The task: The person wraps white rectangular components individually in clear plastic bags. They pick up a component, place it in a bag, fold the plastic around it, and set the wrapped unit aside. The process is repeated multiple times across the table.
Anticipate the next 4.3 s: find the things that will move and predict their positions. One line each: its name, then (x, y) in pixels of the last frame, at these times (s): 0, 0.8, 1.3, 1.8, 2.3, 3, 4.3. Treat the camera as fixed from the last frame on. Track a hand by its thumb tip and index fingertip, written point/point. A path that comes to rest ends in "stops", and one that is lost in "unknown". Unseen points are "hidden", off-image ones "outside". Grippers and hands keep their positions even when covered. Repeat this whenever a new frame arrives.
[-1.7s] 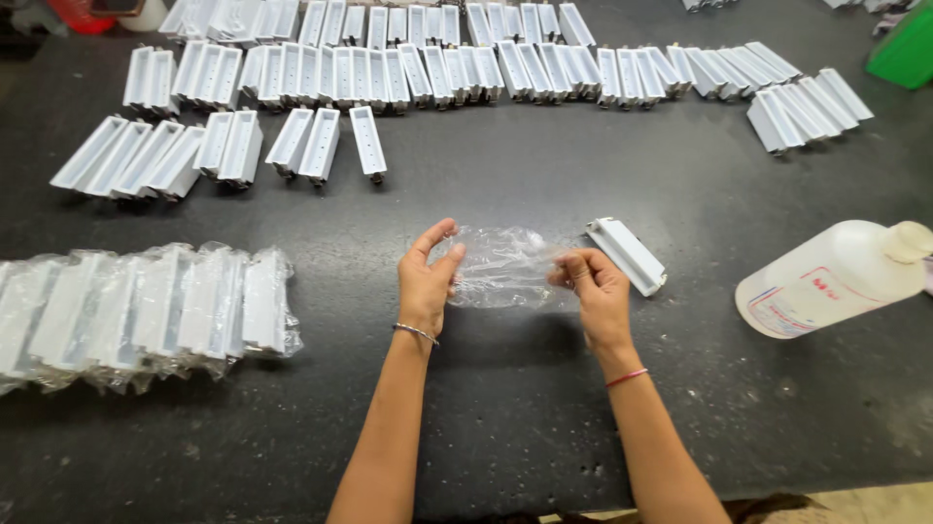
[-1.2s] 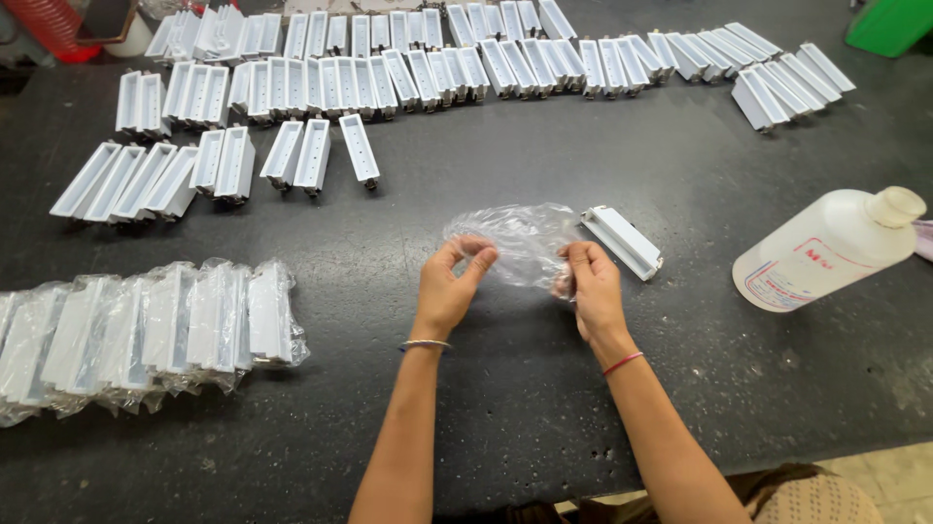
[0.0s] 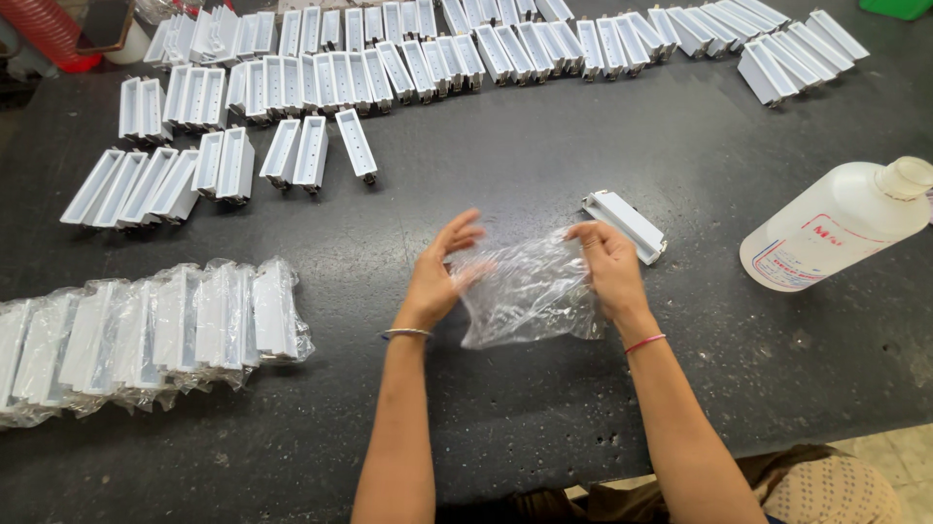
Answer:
white rectangular component: (625, 226) (625, 221) (651, 205) (562, 224) (502, 249) (484, 252) (438, 236)
clear plastic bag: (528, 291) (457, 235) (403, 237) (425, 236) (481, 245) (482, 258) (448, 228)
left hand: (485, 267)/(471, 220) (420, 237)/(427, 220) (450, 234)/(431, 226) (464, 232)/(453, 219) (515, 263)/(514, 249) (543, 269)/(555, 242) (423, 232)/(409, 214)
right hand: (586, 225)/(566, 235) (587, 233)/(592, 224) (617, 248)/(650, 216) (607, 235)/(596, 235) (513, 280)/(514, 266) (524, 280)/(524, 281) (505, 262)/(509, 231)

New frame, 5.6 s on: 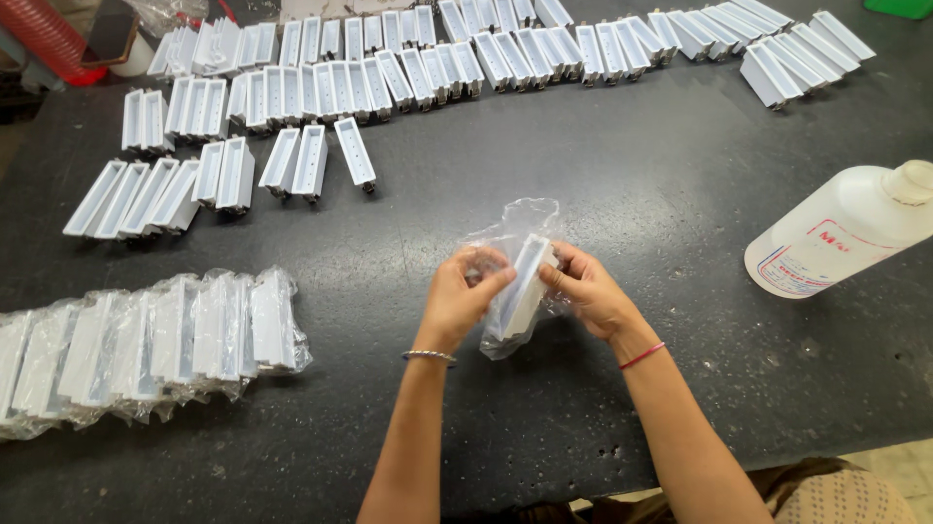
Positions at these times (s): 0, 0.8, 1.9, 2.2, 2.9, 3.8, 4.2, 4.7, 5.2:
white rectangular component: (520, 288) (520, 305) (524, 272) (525, 273) (538, 282) (532, 292) (539, 298) (545, 308) (540, 314)
clear plastic bag: (518, 279) (521, 292) (527, 271) (528, 272) (542, 280) (535, 290) (542, 296) (548, 304) (542, 311)
left hand: (515, 280)/(501, 263) (521, 276)/(520, 261) (524, 276)/(507, 260) (524, 278)/(509, 260) (521, 288)/(548, 258) (522, 291)/(541, 261) (543, 290)/(540, 260) (544, 289)/(564, 274) (542, 287)/(557, 262)
right hand: (544, 266)/(531, 247) (540, 281)/(528, 262) (551, 265)/(536, 248) (549, 271)/(536, 253) (550, 262)/(548, 252) (551, 269)/(536, 262) (556, 260)/(545, 256) (558, 256)/(551, 259) (568, 253)/(548, 260)

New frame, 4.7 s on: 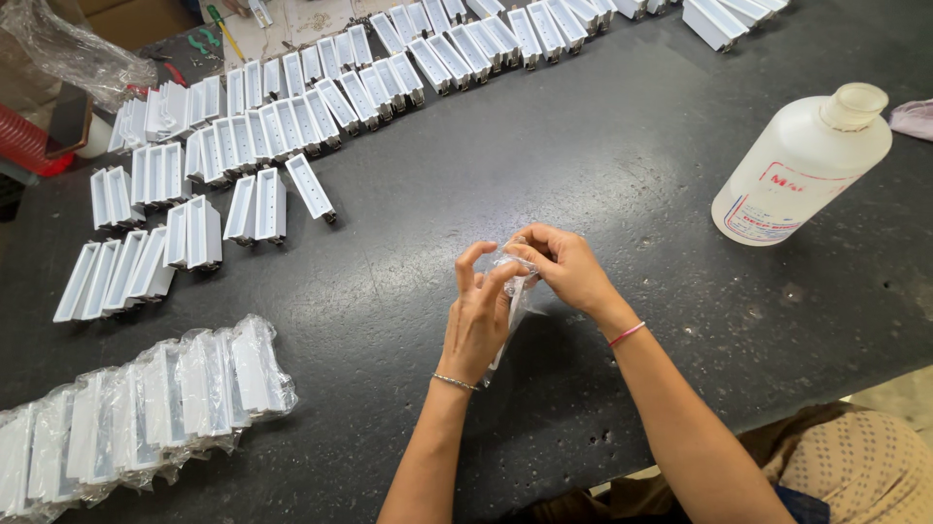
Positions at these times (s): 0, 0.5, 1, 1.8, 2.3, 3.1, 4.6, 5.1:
white rectangular component: (510, 303) (505, 310) (519, 319) (485, 295) (483, 299) (477, 305) (511, 288) (507, 284)
clear plastic bag: (512, 298) (506, 307) (520, 318) (485, 291) (484, 296) (478, 301) (512, 287) (507, 283)
left hand: (505, 284)/(520, 266) (501, 283)/(508, 255) (486, 283)/(490, 264) (455, 271)/(458, 247) (455, 263)/(459, 256) (462, 275)/(466, 267) (534, 307)/(507, 247) (532, 300)/(497, 244)
right hand: (513, 249)/(509, 252) (521, 244)/(504, 254) (512, 253)/(504, 250) (487, 279)/(478, 250) (485, 289)/(475, 257) (487, 281)/(475, 254) (523, 266)/(514, 256) (528, 268)/(505, 254)

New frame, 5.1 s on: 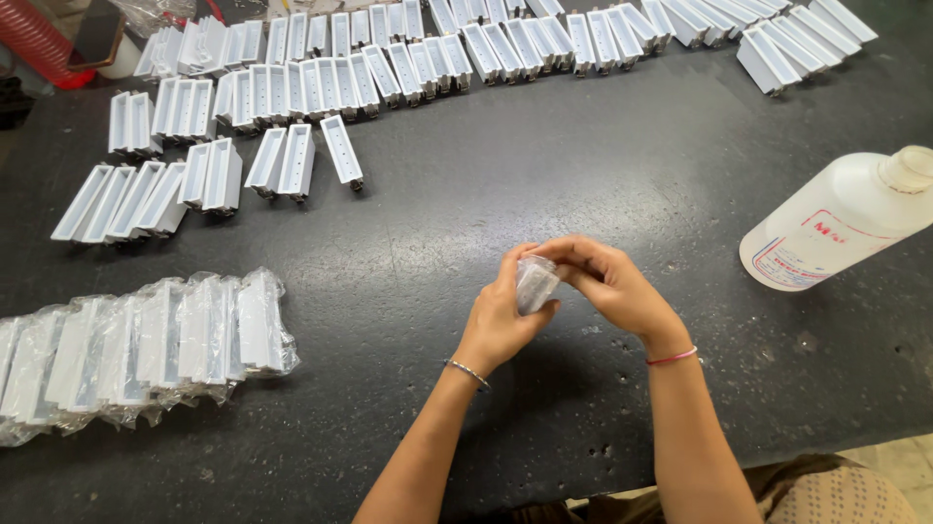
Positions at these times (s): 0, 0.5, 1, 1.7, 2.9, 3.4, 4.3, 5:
white rectangular component: (534, 285) (446, 248) (265, 305) (275, 312) stops
clear plastic bag: (534, 284) (446, 245) (266, 304) (278, 314) stops
bunch of three white components: (287, 161) (287, 161) (287, 161) (290, 150) (356, 145) (664, 212) (679, 236) (679, 236)
bunch of three white components: (198, 178) (198, 178) (198, 178) (198, 178) (198, 178) (198, 178) (212, 167) (214, 163)
left hand: (557, 305)/(531, 243) (492, 244)/(424, 210) (260, 275)/(232, 259) (308, 161)/(259, 137) (393, 166)/(336, 127) (683, 253)/(644, 181) (299, 151)/(209, 110) (243, 174)/(175, 157)
right hand: (559, 273)/(539, 255) (565, 253)/(552, 235) (560, 274)/(548, 257) (551, 251)/(545, 244) (553, 247)/(546, 239) (517, 328)/(505, 310) (527, 280)/(519, 273) (519, 272)/(511, 267)

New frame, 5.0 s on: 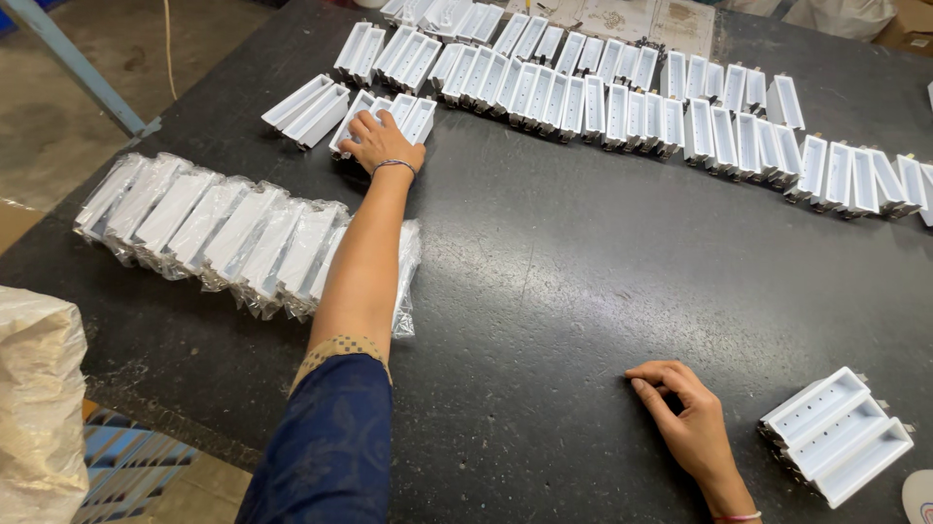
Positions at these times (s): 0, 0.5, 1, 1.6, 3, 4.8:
bunch of three white components: (397, 122) (401, 127) (536, 185) (768, 360) (742, 352) (742, 352)
white rectangular component: (351, 122) (351, 122) (351, 122) (351, 122) (431, 137) hidden
left hand: (418, 146)/(374, 105) (427, 153)/(391, 104) (552, 236)/(528, 169) (766, 410)/(773, 340) (445, 180)/(428, 159) outside
right hand: (638, 385)/(630, 374) (637, 386)/(631, 375) (630, 407)/(629, 399) (652, 446)/(654, 433) (642, 396)/(639, 386) unknown

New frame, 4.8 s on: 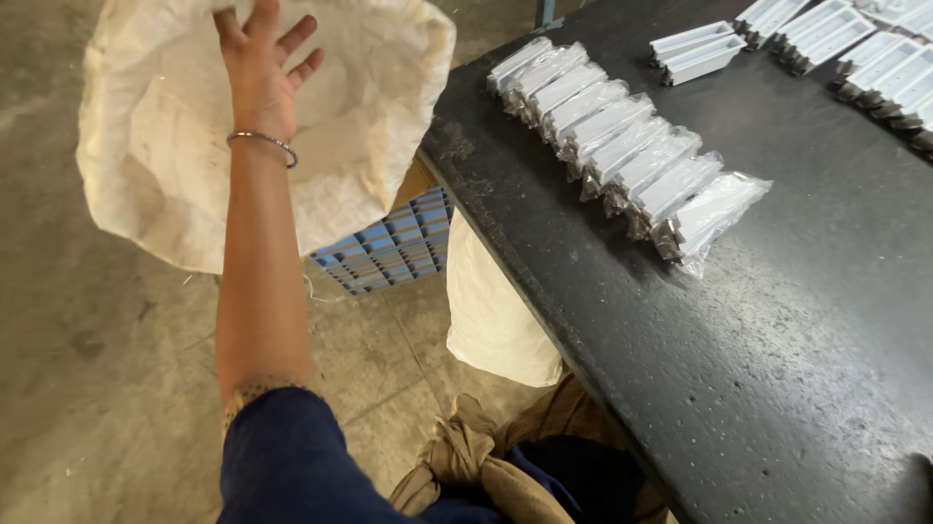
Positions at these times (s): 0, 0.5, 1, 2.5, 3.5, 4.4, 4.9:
large white woven sack: (262, 124) (333, 149) (333, 170) (352, 164) (506, 165) hidden hidden
clear plastic bag: hidden hidden hidden hidden (906, 285) (828, 236) outside
clear plastic bag: hidden hidden hidden hidden (899, 382) outside outside
left hand: outside (315, 32)/(330, 22) (322, 74)/(311, 56) (394, 122)/(363, 109) (878, 304)/(919, 311) (815, 276)/(836, 271) (912, 403)/(908, 357)

